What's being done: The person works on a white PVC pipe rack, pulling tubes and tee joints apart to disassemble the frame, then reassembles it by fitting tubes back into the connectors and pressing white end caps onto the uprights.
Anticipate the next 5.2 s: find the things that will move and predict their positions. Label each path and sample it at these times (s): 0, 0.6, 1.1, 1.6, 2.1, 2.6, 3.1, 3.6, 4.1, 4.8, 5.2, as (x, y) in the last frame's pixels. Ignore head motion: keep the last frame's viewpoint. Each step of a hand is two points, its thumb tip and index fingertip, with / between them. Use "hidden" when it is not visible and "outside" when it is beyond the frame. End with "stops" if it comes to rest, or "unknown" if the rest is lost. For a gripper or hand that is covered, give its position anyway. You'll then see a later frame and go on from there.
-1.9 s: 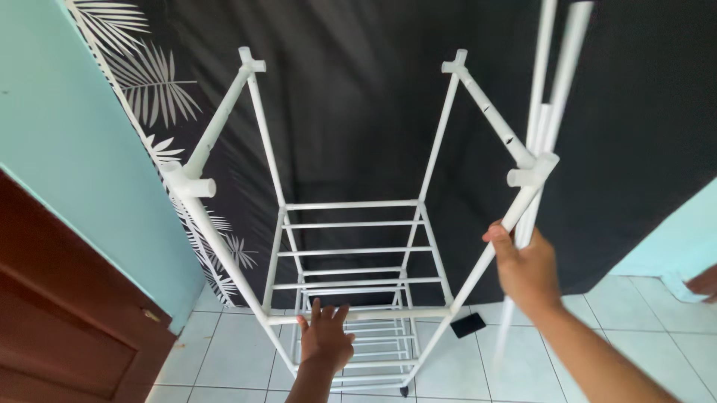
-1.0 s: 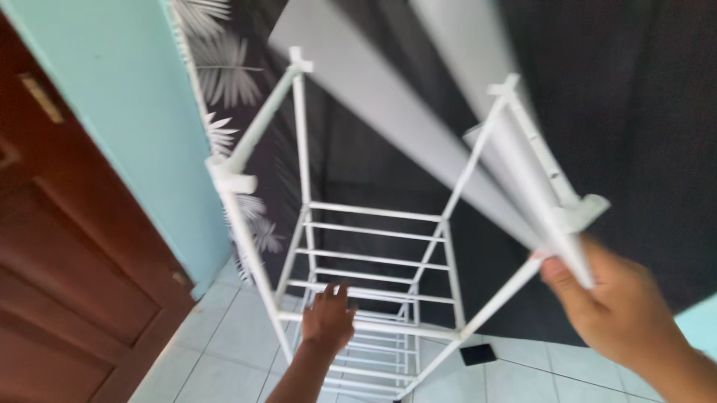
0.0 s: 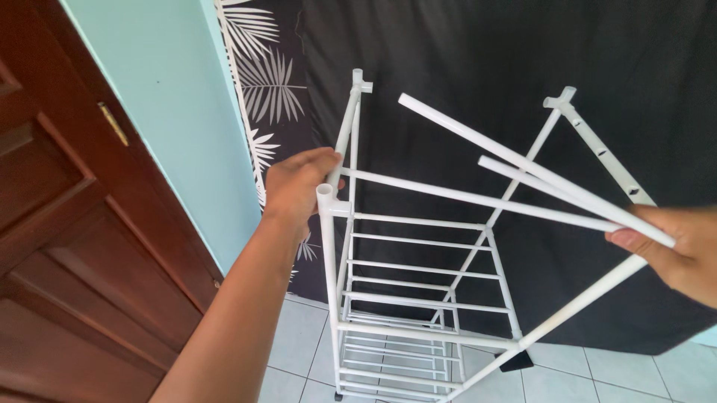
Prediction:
thin white rod: (499, 204) (471, 183) (461, 180) (452, 173) (441, 167) (449, 163) stops
thin white rod: (594, 207) (564, 170) (540, 170) (607, 118) (661, 220) (649, 213) (650, 196) (574, 114) (480, 111) (460, 127) (461, 125)
thin white rod: (536, 170) (498, 139) (467, 147) (565, 79) (627, 158) (618, 159) (605, 153) (527, 89) (435, 107) (426, 123) (428, 123)
white pipe rack: (423, 278) (427, 269) (427, 258) (443, 247) (452, 244) (452, 244) (435, 243) (427, 236) (404, 238) stops
left hand: (334, 159)/(331, 152) (325, 157)/(322, 162) (330, 163)/(311, 158) (571, 189)/(552, 186) (553, 193)/(565, 185) (573, 183)/(574, 188) (560, 186)/(568, 158) (366, 85)/(362, 90) (327, 121)/(329, 128) (338, 109)/(337, 125) (341, 106)/(349, 111)
right hand: (612, 236)/(607, 234) (566, 196)/(582, 205) (525, 186)/(537, 207) (589, 130)/(583, 139) (604, 168)/(589, 188) (592, 172)/(576, 183) (584, 176)/(584, 181) (545, 124)/(555, 137) (444, 127)/(455, 129) (429, 140)/(434, 147) (428, 137)/(432, 147)

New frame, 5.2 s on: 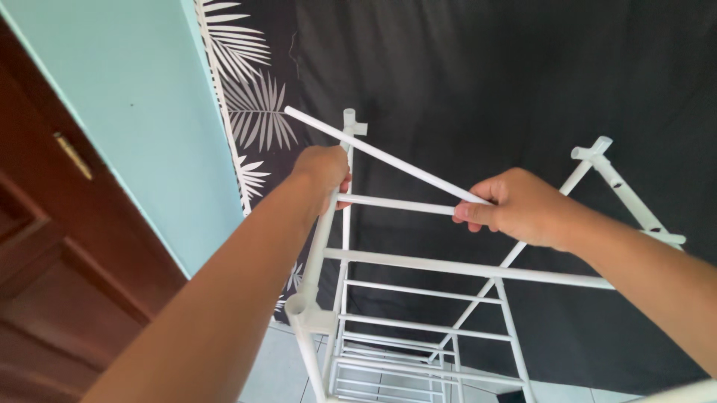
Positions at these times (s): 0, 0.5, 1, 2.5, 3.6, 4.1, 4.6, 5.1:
thin white rod: (510, 217) (495, 208) (485, 203) stops
thin white rod: (454, 190) (443, 179) (432, 177) (490, 176) (448, 166) (434, 168) stops
white pipe rack: (423, 327) (416, 317) (412, 316) (414, 318) (420, 308) stops
left hand: (341, 161)/(351, 166) (335, 146)/(339, 164) (336, 148)/(344, 166) (334, 147)/(343, 154) (571, 169)/(567, 175) (550, 178)/(560, 177) (560, 177)/(556, 177) (556, 182)/(563, 179)
right hand: (454, 210)/(457, 220) (451, 204)/(457, 221) (437, 197)/(449, 220) (502, 181)/(518, 199) (595, 185)/(576, 192) (579, 186)/(566, 191) (588, 185)/(570, 191) (592, 186)/(568, 185)

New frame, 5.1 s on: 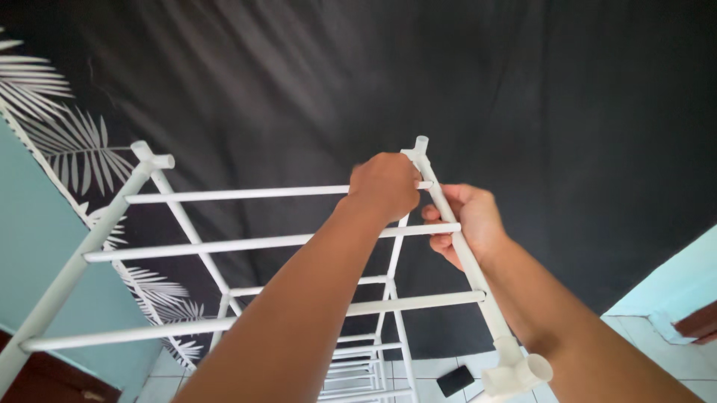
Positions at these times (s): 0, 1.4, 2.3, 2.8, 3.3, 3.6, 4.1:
thin white rod: (278, 242) (285, 244) (307, 264) hidden hidden hidden hidden
white pipe rack: (311, 341) (316, 350) (315, 359) (315, 359) (315, 359) (315, 359) hidden
left hand: (414, 187)/(421, 182) (436, 239)/(437, 245) (539, 305)/(533, 278) unknown
right hand: (444, 186)/(422, 188) (465, 217)/(450, 241) (569, 282)/(531, 277) outside outside unknown

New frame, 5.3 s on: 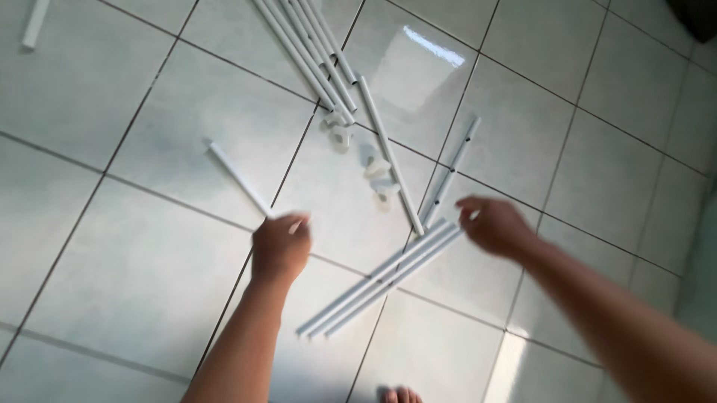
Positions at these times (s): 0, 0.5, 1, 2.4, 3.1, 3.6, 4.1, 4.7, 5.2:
thick white tube: (391, 154) (387, 153) (400, 171) (387, 111) outside outside hidden hidden hidden
thick white tube: (303, 50) (303, 50) (303, 50) (301, 66) outside hidden hidden hidden hidden
white tube with holes: (247, 188) (261, 180) (301, 169) (256, 244) (256, 244) (256, 244) (256, 244) hidden hidden
left hand: (307, 220)/(307, 218) (285, 222)/(273, 227) (306, 222)/(294, 213) (340, 135)/(328, 117) (345, 114)/(351, 111) (197, 25)/(251, 27) unknown
right hand: (465, 218)/(458, 210) (411, 226)/(421, 218) (404, 246)/(409, 241) (399, 193)/(398, 187) (361, 133)/(367, 111) (202, 37)/(236, 30) unknown

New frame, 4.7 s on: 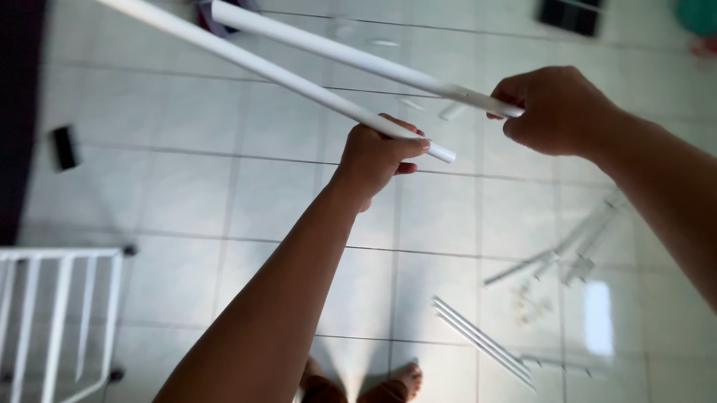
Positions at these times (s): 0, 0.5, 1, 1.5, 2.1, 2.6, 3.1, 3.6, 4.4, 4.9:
thick white tube: (370, 63) (21, 8) hidden hidden hidden hidden hidden hidden hidden hidden
thick white tube: (274, 74) outside hidden hidden hidden hidden hidden hidden hidden hidden
white pipe rack: (56, 319) (56, 319) (56, 319) (56, 319) (56, 319) outside hidden hidden hidden hidden
left hand: (426, 145)/(417, 136) (32, 163)/(26, 152) unknown
right hand: (520, 124)/(499, 114) (236, 9)/(227, 4) outside unknown

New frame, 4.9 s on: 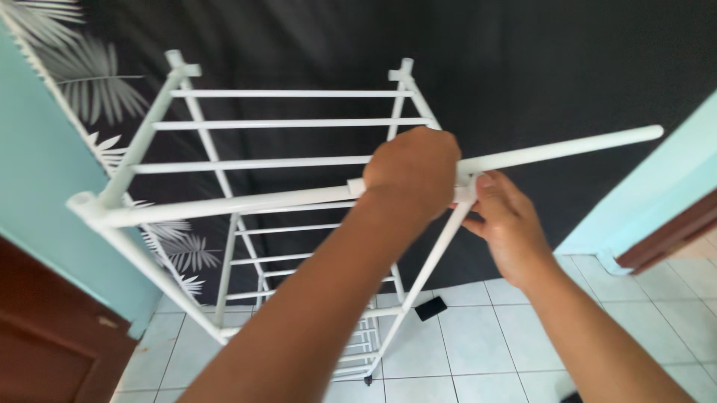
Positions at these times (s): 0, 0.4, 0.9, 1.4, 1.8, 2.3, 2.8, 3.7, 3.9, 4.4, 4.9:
thick white tube: (280, 200) (277, 206) (268, 211) (268, 208) (264, 206) (291, 202) (291, 202) hidden hidden hidden hidden
thick white tube: (504, 160) (550, 204) (544, 191) (563, 178) (548, 168) (476, 42) (371, 23) (341, 86) (337, 90) (328, 91) (312, 98)
white pipe rack: (314, 257) (314, 254) (309, 261) (305, 261) (306, 259) (302, 252) (302, 252) (295, 215) (292, 212) (289, 208) (282, 196)
left hand: (436, 193)/(439, 172) (439, 214)/(446, 199) (444, 218)/(444, 199) (446, 211)/(451, 192) (441, 198)/(454, 183) (400, 107)/(398, 102) (213, 43)/(209, 27) (190, 85)/(205, 79) (194, 88)/(214, 80) (190, 87)/(210, 83) (238, 91)/(248, 70)
right hand: (484, 177)/(463, 174) (490, 175)/(467, 169) (491, 175)/(470, 169) (492, 180)/(470, 171) (492, 182)/(474, 174) (436, 60)/(421, 82) (372, 23)/(380, 25) (329, 84)/(336, 92) (323, 90)/(333, 99) (323, 90)/(327, 103) (315, 96)/(320, 104)

